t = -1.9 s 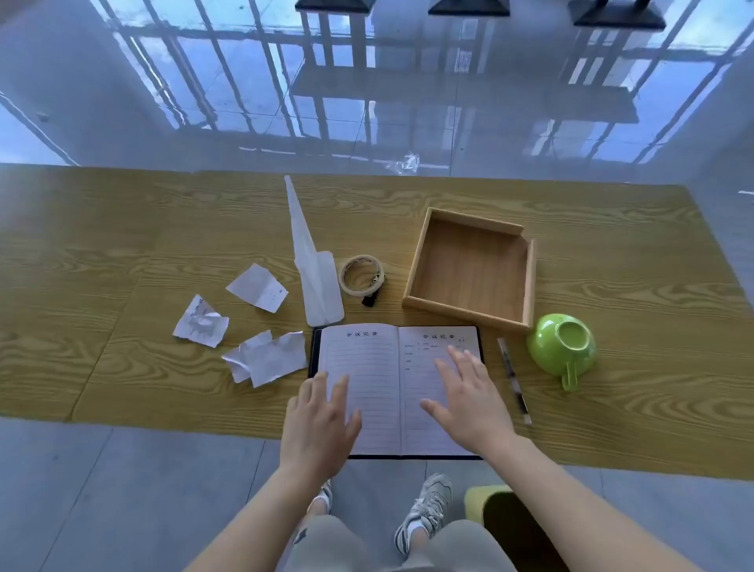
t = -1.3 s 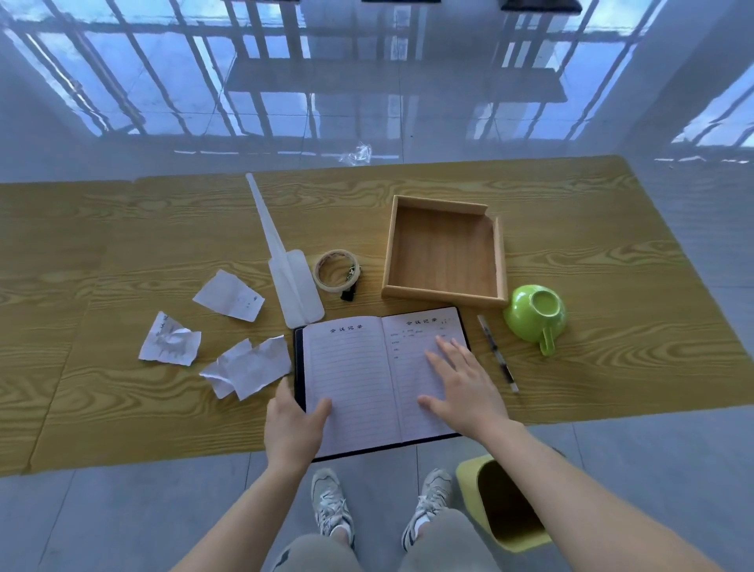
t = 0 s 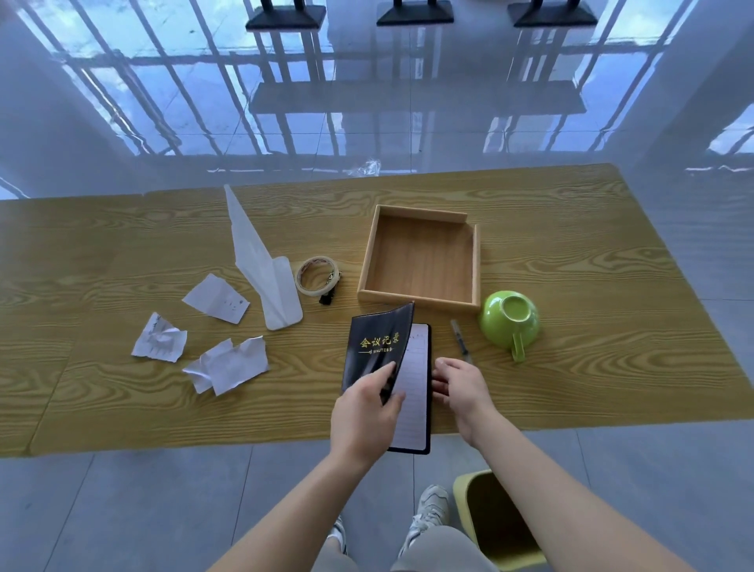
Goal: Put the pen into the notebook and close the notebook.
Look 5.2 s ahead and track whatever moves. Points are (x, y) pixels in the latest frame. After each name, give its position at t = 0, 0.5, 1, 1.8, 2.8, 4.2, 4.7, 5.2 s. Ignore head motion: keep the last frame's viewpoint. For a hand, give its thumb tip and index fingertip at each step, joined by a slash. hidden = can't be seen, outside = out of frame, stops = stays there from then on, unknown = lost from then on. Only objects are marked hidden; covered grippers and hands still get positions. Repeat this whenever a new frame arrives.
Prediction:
black notebook: (386, 375) (378, 373) (382, 375) (382, 366) (382, 367) (336, 365) (343, 364) (376, 361)
pen: (461, 342) (461, 342) (461, 342) (459, 347) (455, 375) (343, 382) (344, 382) hidden
left hand: (401, 387)/(390, 355) (406, 412)/(402, 379) (387, 452)/(389, 388) (373, 455)/(376, 403) (378, 420)/(383, 392) (296, 410)/(293, 398) (303, 413)/(300, 400) (378, 435)/(385, 385)
right hand: (439, 361)/(428, 362) (419, 369)/(423, 358) (452, 357)/(450, 341) (462, 370)/(466, 363) (452, 380)/(455, 361) (362, 370)/(354, 358) (384, 371)/(376, 361) (431, 347)/(417, 361)

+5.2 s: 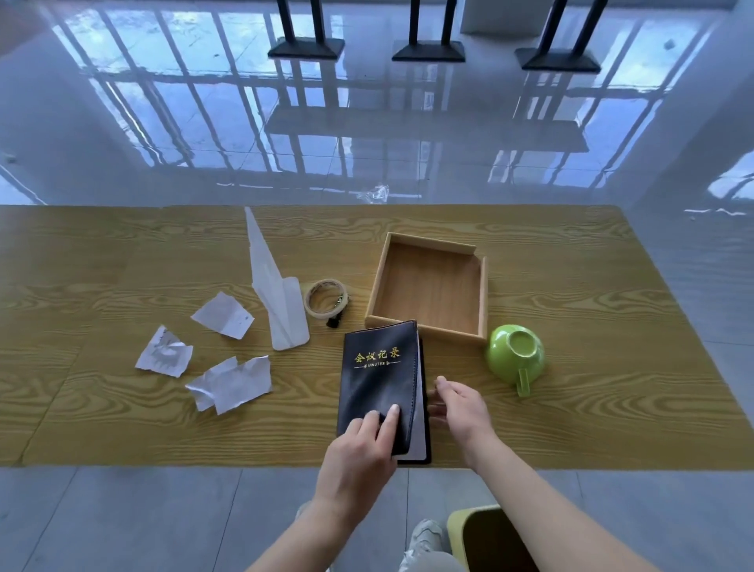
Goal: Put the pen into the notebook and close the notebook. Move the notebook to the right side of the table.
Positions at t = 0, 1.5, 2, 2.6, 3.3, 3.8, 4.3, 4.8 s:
black notebook: (383, 389) (389, 402) (399, 397) (430, 375) (601, 365) (647, 366) (651, 343) (642, 336)
left hand: (382, 467)/(392, 415) (383, 430)/(361, 386) (388, 423)/(375, 379) (402, 387)/(409, 352) (569, 372)/(582, 334) (621, 374)/(617, 354) (601, 365)/(600, 338) (584, 387)/(579, 359)
right hand: (438, 378)/(424, 392) (417, 407)/(427, 395) (430, 401)/(434, 391) (465, 386)/(477, 375) (633, 386)/(633, 375) (676, 378)/(682, 368) (671, 366)/(696, 349) (633, 383)/(647, 352)

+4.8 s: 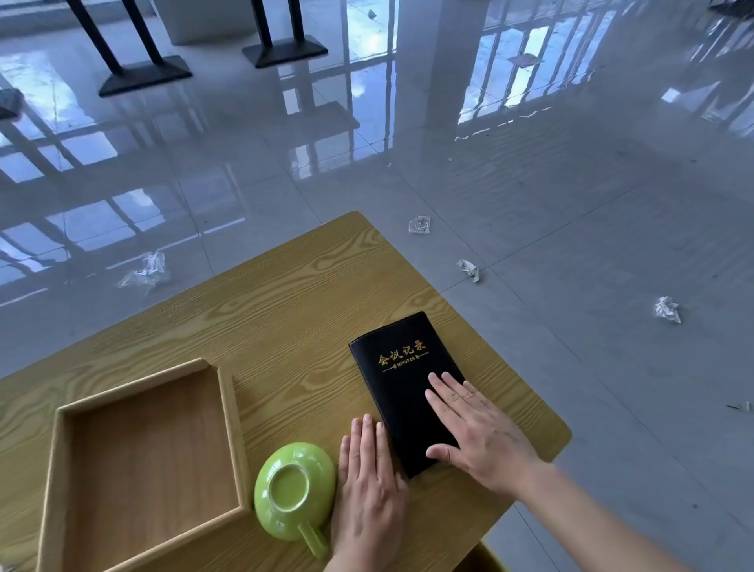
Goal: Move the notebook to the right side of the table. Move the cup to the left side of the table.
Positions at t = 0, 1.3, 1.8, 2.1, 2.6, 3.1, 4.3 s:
black notebook: (411, 388) (405, 324) (401, 324) (400, 324) (400, 323) (383, 334) (383, 334)
green cup: (296, 491) (296, 491) (296, 491) (296, 491) (296, 491) (296, 491) (292, 474)
left hand: (388, 480)/(375, 434) (404, 474)/(379, 428) (404, 475)/(380, 430) (404, 475)/(379, 428) (403, 473)/(379, 424) (360, 506)/(345, 447) outside
right hand: (428, 446)/(430, 387) (426, 364)/(422, 321) (427, 361)/(421, 318) (427, 361)/(419, 319) (427, 358)/(421, 318) (390, 396)/(383, 361) (304, 520)/(314, 524)

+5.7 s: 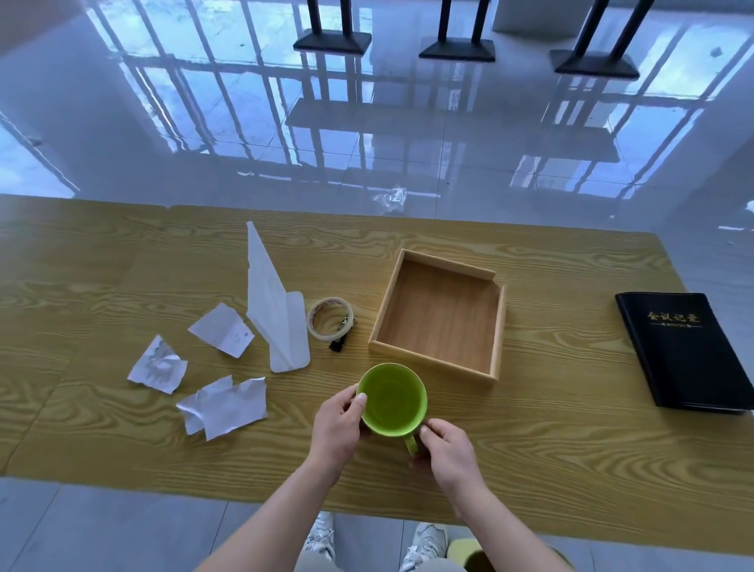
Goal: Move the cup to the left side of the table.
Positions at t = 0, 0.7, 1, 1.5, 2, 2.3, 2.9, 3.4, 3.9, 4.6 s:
green cup: (392, 400) (322, 413) (248, 419) (169, 383) (133, 335) (119, 322) (94, 338) (93, 337) (87, 334) (75, 332)
left hand: (364, 392)/(380, 383) (287, 417)/(301, 407) (209, 428)/(225, 437) (129, 387)/(137, 379) (92, 337)/(103, 328) (67, 334)/(86, 328) (60, 353)/(71, 339) (76, 365)/(71, 351) (73, 365)/(67, 348) (76, 380)/(62, 358)
right hand: (423, 428)/(409, 439) (351, 418)/(351, 415) (279, 423)/(279, 418) (203, 390)/(201, 386) (168, 339)/(168, 339) (148, 329)/(149, 328) (107, 360)/(118, 355) (121, 336)/(135, 333) (115, 335)/(123, 336) (151, 351)/(151, 349)

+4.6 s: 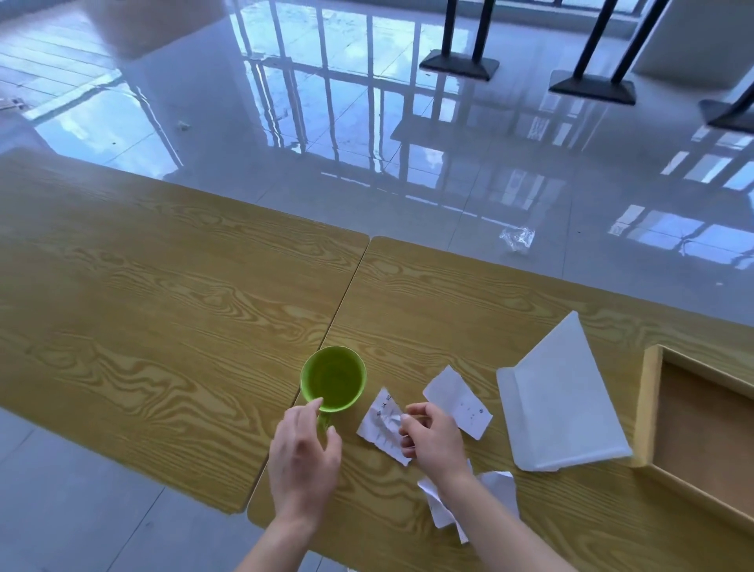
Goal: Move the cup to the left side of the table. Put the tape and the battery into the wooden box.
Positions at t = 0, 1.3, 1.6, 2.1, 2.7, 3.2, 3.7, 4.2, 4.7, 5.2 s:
wooden box: (703, 436) (703, 436) (703, 436) (703, 436) (709, 442) (671, 456) (651, 423) (605, 370) (552, 331) (526, 315)
white plastic sign stand: (561, 401) (561, 401) (561, 401) (561, 401) (562, 403) (558, 396) (540, 363) (499, 319) (449, 291) (421, 271)
roll of tape: (595, 419) (595, 419) (595, 419) (595, 419) (595, 419) (584, 408) (568, 366) (522, 320) (475, 291) (449, 276)
black and green battery: (591, 442) (591, 442) (591, 442) (591, 442) (591, 442) (589, 436) (567, 409) (525, 379) (478, 353) (453, 342)
left hand: (334, 434)/(322, 405) (320, 418)/(310, 415) (354, 427)/(346, 410) (552, 403)/(527, 376) (623, 399)/(572, 353) (614, 392)/(569, 351) (577, 346)/(550, 317) (526, 297)/(503, 275) (466, 265)/(452, 249) (431, 243)/(423, 230)
right hand: (406, 417)/(404, 414) (436, 437)/(432, 434) (444, 442)/(440, 437) (556, 500)/(552, 504) (650, 465)/(647, 461) (606, 484)/(607, 483) (583, 445)/(584, 446) (543, 404)/(543, 404) (497, 367)/(495, 367) (470, 353)/(467, 351)

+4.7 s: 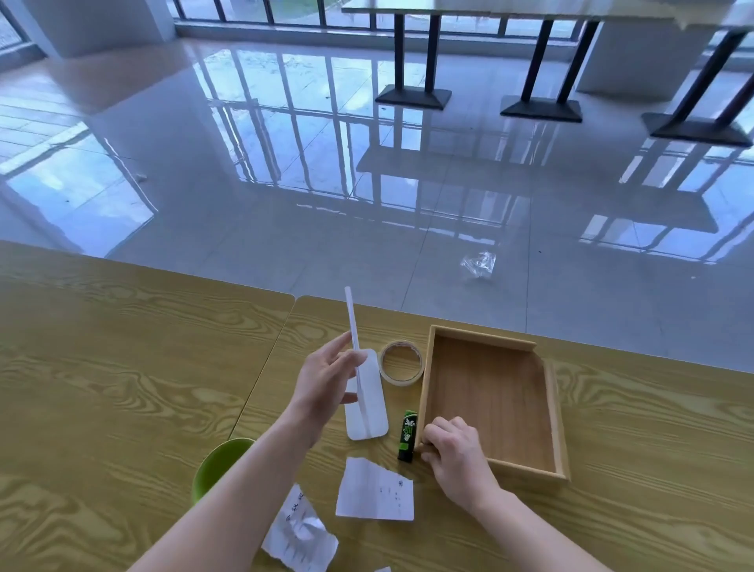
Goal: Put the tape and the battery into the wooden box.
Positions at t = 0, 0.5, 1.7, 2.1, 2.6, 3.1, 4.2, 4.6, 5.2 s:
wooden box: (490, 401) (457, 386) (415, 387) (415, 387) (415, 387) (415, 387) (432, 370) (422, 361) (430, 360)
white plastic sign stand: (362, 374) (332, 352) (317, 329) (308, 319) stops
roll of tape: (402, 362) (373, 345) (349, 332) stops
black and green battery: (408, 435) (379, 424) (359, 415) (359, 415) (359, 415) (359, 415) (352, 399) (343, 391) (401, 366)
left hand: (364, 355)/(359, 329) (327, 329)/(328, 308) (304, 348)/(302, 332) (291, 333)/(287, 318) (285, 326)/(283, 315) (271, 357)/(262, 353) (346, 411)/(343, 403) (341, 399)/(338, 392) (396, 368)/(390, 372)
right hand: (428, 452)/(425, 453) (399, 436)/(394, 435) (328, 290)/(309, 260) (317, 281)/(302, 267) (315, 279)/(303, 261) (374, 315)/(374, 299) (415, 425)/(394, 417) (403, 418)/(384, 410) (408, 420)/(384, 410)

